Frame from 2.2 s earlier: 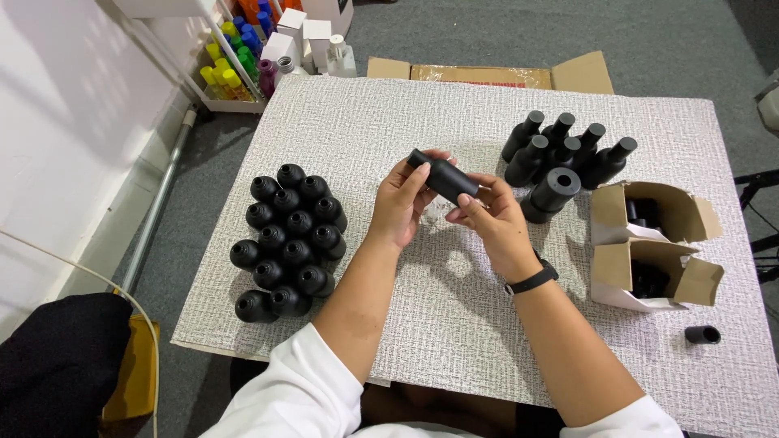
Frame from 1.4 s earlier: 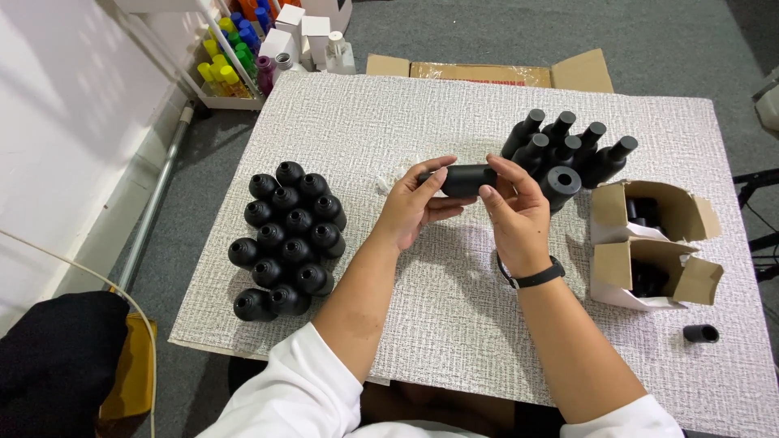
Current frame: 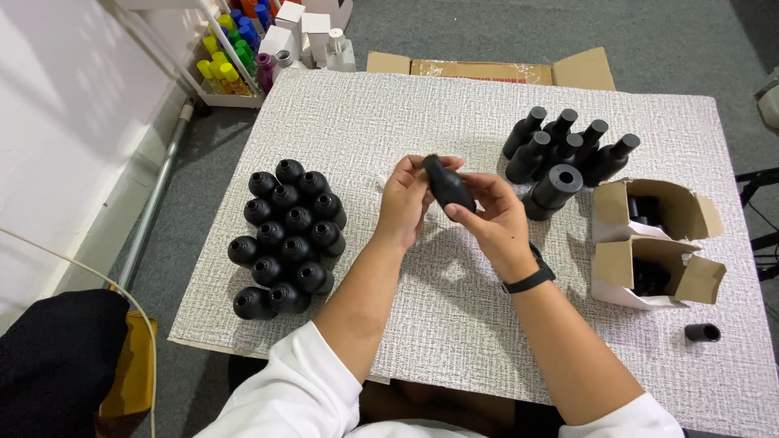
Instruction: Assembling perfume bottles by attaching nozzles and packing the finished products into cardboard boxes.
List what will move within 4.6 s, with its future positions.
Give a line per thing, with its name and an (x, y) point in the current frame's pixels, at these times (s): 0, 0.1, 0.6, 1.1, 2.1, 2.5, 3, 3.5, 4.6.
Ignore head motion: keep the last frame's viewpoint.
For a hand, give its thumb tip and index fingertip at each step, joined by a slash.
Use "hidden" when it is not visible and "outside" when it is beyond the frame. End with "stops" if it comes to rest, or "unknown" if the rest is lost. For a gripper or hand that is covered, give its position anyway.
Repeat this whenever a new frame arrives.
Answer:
black capped perfume bottle: (449, 187) (458, 181) (467, 172) (447, 166) (463, 196) (468, 193) (456, 184) (454, 173) (459, 175)
left hand: (430, 165)/(432, 163) (436, 168)/(438, 167) (454, 179)/(455, 156) (424, 163)/(430, 160) (458, 183)/(466, 190) (472, 197)/(469, 188) (462, 189)/(460, 181) (447, 173)/(451, 164) (454, 178)/(454, 165)
right hand: (442, 207)/(461, 174) (453, 198)/(472, 173) (486, 178)/(485, 160) (447, 204)/(465, 163) (445, 220)/(504, 147) (450, 218)/(494, 149) (444, 215)/(496, 150) (445, 207)/(478, 159) (441, 209)/(471, 162)

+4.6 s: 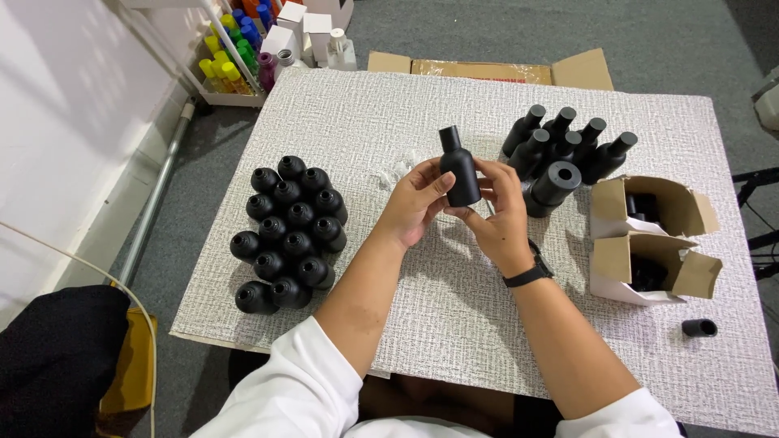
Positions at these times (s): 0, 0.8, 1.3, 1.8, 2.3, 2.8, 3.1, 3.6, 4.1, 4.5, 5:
left hand: (454, 174)/(454, 161) (462, 182)/(449, 158) (462, 184)/(450, 172) (468, 188)/(455, 167) (466, 188)/(454, 150) (460, 180)/(445, 148) (461, 181)/(445, 144) (459, 179)/(444, 138) (448, 172)/(438, 142) (456, 182)/(445, 147) (455, 175)/(458, 150)
right hand: (441, 205)/(471, 158) (478, 182)/(493, 153) (475, 186)/(488, 173) (478, 181)/(490, 166) (491, 174)/(486, 154) (475, 184)/(490, 156) (488, 178)/(487, 167) (483, 182)/(495, 181) (478, 180)/(492, 150) (491, 172)/(481, 161) (497, 173)/(499, 158)

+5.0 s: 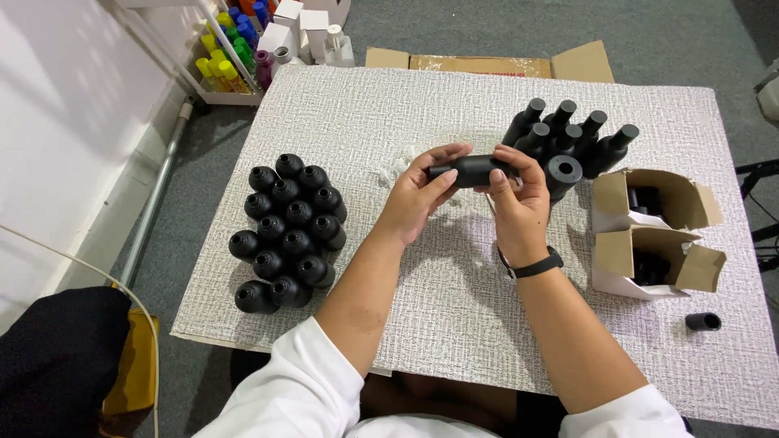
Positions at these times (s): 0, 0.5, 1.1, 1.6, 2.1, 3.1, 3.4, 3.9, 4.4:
black capped perfume bottle: (472, 170) (471, 165) (464, 172) (459, 173) (469, 165) (447, 176) (451, 180) (462, 191) (463, 193)
left hand: (455, 171)/(458, 146) (448, 165)/(451, 160) (442, 163)/(445, 145) (440, 160)/(439, 139) (438, 158)/(434, 133) (433, 157)/(436, 142) (448, 163)/(453, 150) (457, 169)/(469, 165) (459, 172)/(472, 170)
right hand: (498, 169)/(500, 153) (482, 179)/(511, 147) (489, 167)/(490, 149) (485, 169)/(474, 174) (474, 179)/(495, 153) (443, 203)/(458, 171) (435, 212)/(483, 144) (435, 225)/(487, 139) (441, 219)/(483, 146)

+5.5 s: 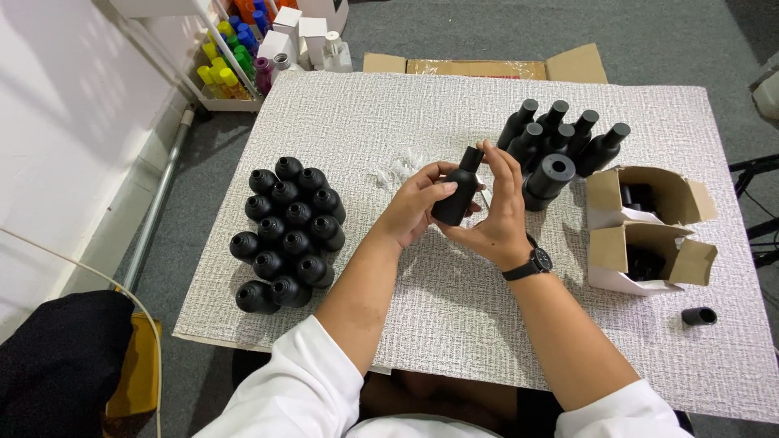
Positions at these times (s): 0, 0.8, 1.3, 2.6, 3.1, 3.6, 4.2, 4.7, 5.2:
left hand: (455, 184)/(462, 173) (460, 186)/(466, 180) (460, 183)/(467, 175) (450, 173)/(463, 182) (447, 174)/(464, 183) (464, 191)/(462, 184) (460, 191)/(463, 173) (459, 172)/(471, 180) (442, 167)/(459, 188)
right hand: (435, 212)/(486, 142) (435, 213)/(478, 148) (435, 212)/(479, 148) (430, 220)/(480, 150) (435, 218)/(481, 148) (435, 220)/(473, 150) (444, 213)/(480, 146) (439, 218)/(484, 141) (482, 172)/(477, 163)

